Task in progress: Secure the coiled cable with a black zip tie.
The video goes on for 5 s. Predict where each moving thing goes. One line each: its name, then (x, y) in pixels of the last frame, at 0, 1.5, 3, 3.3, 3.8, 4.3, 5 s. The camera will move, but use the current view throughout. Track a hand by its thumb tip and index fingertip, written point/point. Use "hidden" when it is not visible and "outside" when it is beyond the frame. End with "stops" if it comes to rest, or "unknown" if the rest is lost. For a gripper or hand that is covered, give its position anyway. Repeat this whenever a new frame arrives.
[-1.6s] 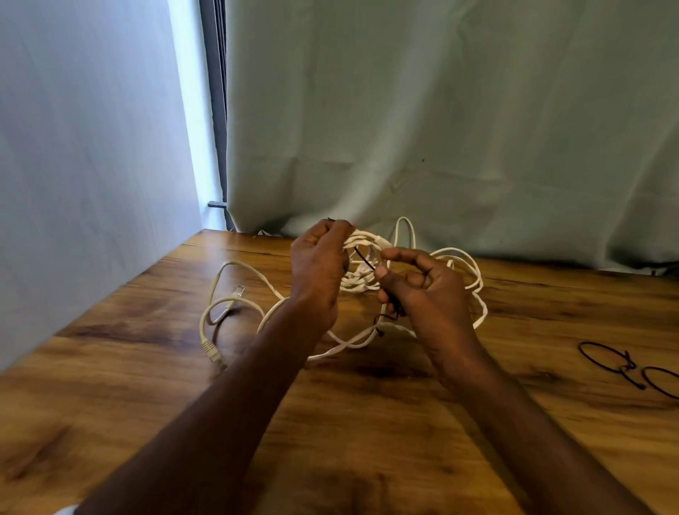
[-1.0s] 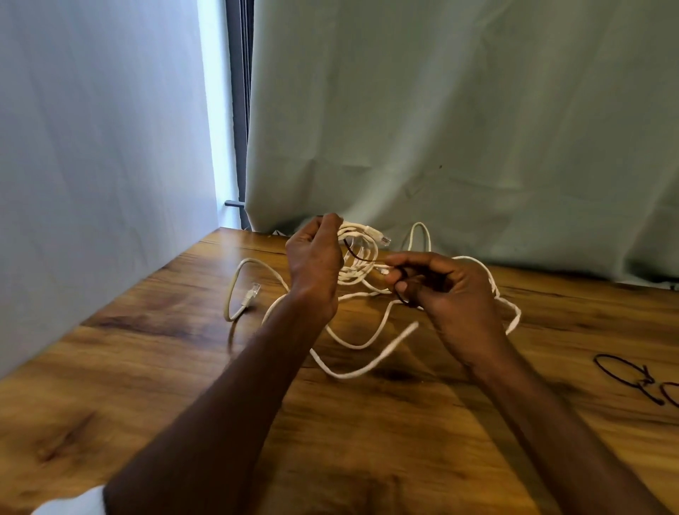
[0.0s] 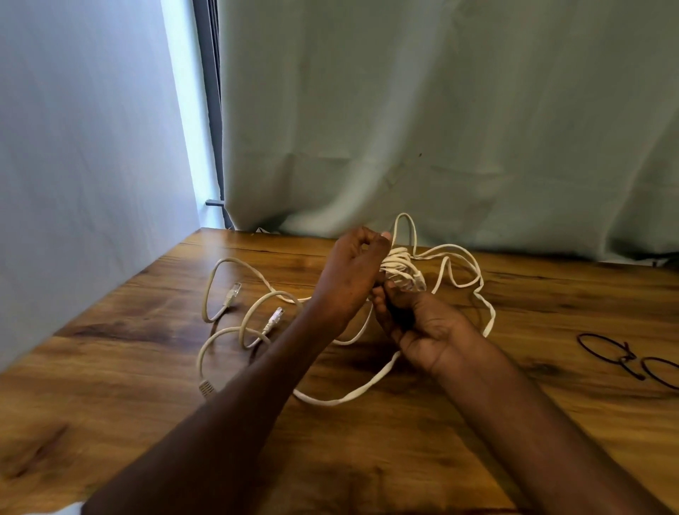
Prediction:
coiled white network cable: (399, 270) (363, 260) (398, 298) stops
black zip tie: (388, 292) (400, 240) (406, 312) (406, 311) (404, 315) stops
left hand: (384, 231)/(387, 252) (350, 223)/(365, 226) (407, 259)/(409, 272) (403, 255)/(404, 272) (402, 259)/(404, 274) stops
right hand: (379, 288)/(376, 283) (442, 224)/(430, 217) (429, 233)/(421, 236) (428, 234)/(418, 239) (423, 239)/(415, 241) (424, 239)/(416, 241) (420, 244)/(414, 243)

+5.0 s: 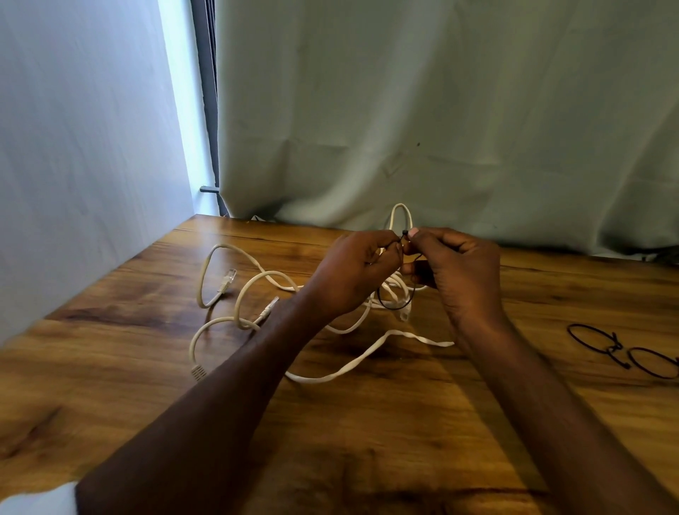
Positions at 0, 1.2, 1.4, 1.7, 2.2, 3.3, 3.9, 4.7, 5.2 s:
coiled white network cable: (392, 289) (398, 287) (401, 291) (398, 293) (392, 260) (394, 257) (383, 251) (377, 251) (397, 287)
black zip tie: (398, 304) (390, 280) (397, 286) (426, 251) (402, 251) (395, 231) (387, 236) (385, 235) (414, 257)
left hand: (398, 248)/(397, 265) (399, 241)/(402, 253) (411, 246)/(408, 259) (408, 255)/(407, 265) (385, 244)/(388, 228) (376, 226)/(384, 220) (372, 226)/(376, 218) (363, 238)/(376, 225) (389, 263)/(403, 254)
right hand: (417, 232)/(411, 232) (411, 237)/(406, 237) (421, 236)/(409, 238) (494, 210)/(494, 208) (423, 229)/(422, 237) (409, 248)/(397, 243) (410, 257)/(393, 232) (408, 239)/(394, 246) (434, 227)/(428, 241)

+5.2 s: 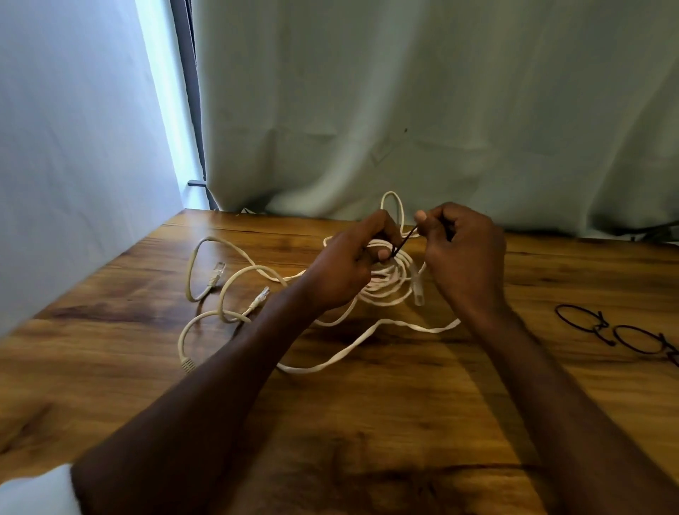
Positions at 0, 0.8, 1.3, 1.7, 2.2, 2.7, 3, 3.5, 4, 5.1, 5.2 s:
coiled white network cable: (386, 274) (413, 258) (375, 244) (371, 247) (376, 255) (397, 275) (417, 278) (365, 251) (365, 266) (400, 274) (398, 274)
black zip tie: (402, 243) (409, 228) (373, 218) (369, 228) (379, 233) (408, 250) (427, 253) (368, 224) (368, 245) (408, 251) (405, 249)
left hand: (377, 251)/(391, 242) (398, 234)/(411, 222) (363, 229)/(375, 210) (356, 237)/(368, 219) (359, 241)/(375, 224) (393, 256)/(412, 232) (407, 255)/(426, 239) (360, 228)/(365, 217) (374, 250)/(379, 239) (387, 254)/(409, 234) (383, 253)/(408, 236)
right hand: (420, 213)/(416, 227) (409, 254)/(404, 268) (392, 215)/(395, 223) (368, 246)/(368, 241) (389, 234)/(382, 242) (419, 206)/(414, 228) (433, 204)/(428, 229) (384, 249)/(378, 240) (373, 252)/(370, 239) (409, 239)/(393, 237) (405, 240)/(389, 240)

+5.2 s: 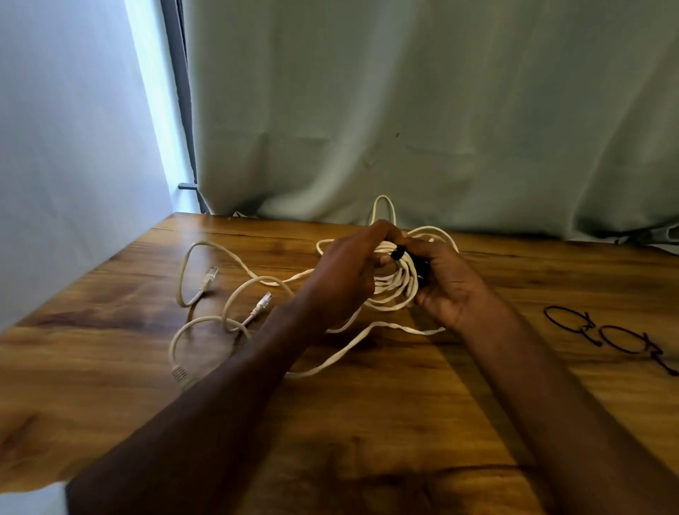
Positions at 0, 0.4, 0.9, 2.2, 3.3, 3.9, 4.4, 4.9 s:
coiled white network cable: (392, 277) (391, 273) (371, 269) (358, 272) (363, 273) (366, 273) (365, 277) (373, 276)
black zip tie: (398, 253) (390, 244) (373, 243) (366, 250) (371, 244) (373, 246) (372, 249) (380, 248)
left hand: (376, 257)/(401, 240) (381, 246)/(397, 235) (361, 248)/(370, 250) (364, 252)/(378, 258) (366, 248)/(367, 246) (369, 252)/(368, 250) (367, 254)/(366, 254) (375, 255)/(377, 254)
right hand: (398, 244)/(382, 244) (395, 232)/(383, 247) (388, 252)/(381, 244) (370, 256)/(375, 250) (384, 242)/(386, 242) (384, 252)/(390, 244) (383, 253)/(381, 246) (398, 250)/(393, 241)

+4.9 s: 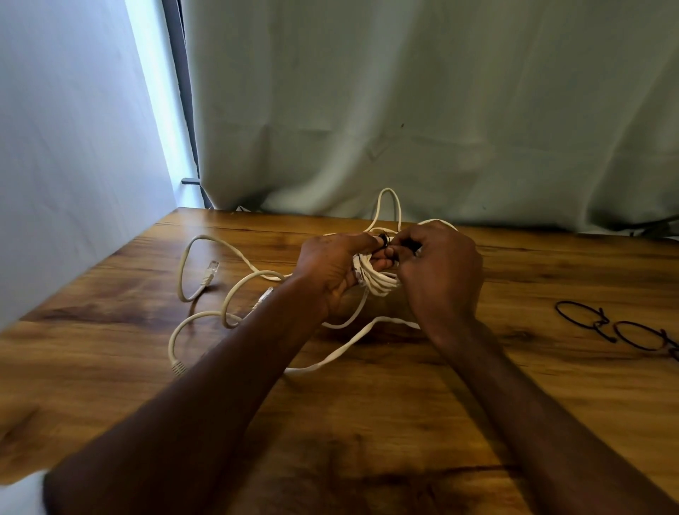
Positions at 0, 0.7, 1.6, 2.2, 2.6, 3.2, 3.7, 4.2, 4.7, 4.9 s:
right hand: (402, 243)/(397, 233) (387, 239)/(390, 231) (384, 250)/(398, 259) (386, 233)/(384, 222) (387, 243)/(385, 233) (394, 241)/(397, 237) (391, 242)/(393, 239) (387, 241)/(381, 231) (386, 239)/(380, 231) (389, 240)/(387, 229)

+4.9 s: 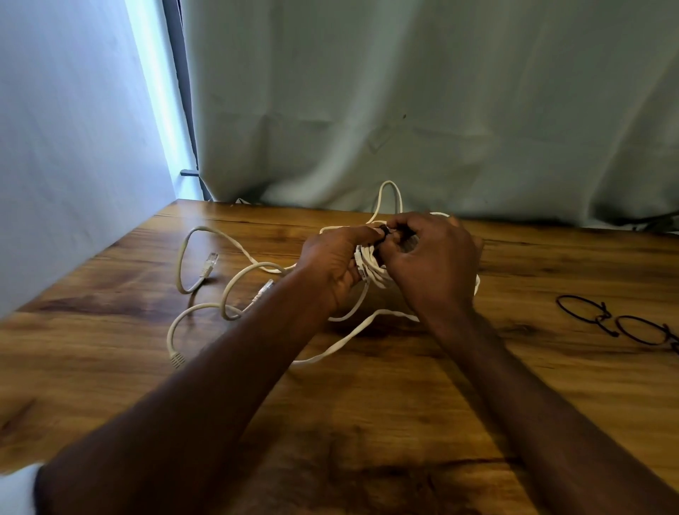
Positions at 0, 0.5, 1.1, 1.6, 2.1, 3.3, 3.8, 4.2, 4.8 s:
coiled white network cable: (375, 259) (373, 267) (376, 265) (383, 258) (392, 262) stops
left hand: (382, 238)/(379, 239) (381, 246)/(372, 245) (384, 246)/(381, 246) (382, 239)/(390, 239) (381, 245)/(393, 244) (379, 236)/(390, 236) (380, 244)/(393, 245) stops
right hand: (390, 232)/(389, 221) (384, 242)/(382, 240) (393, 239)/(390, 236) (405, 237)/(398, 218) (398, 243)/(391, 229) (400, 233)/(394, 223) stops

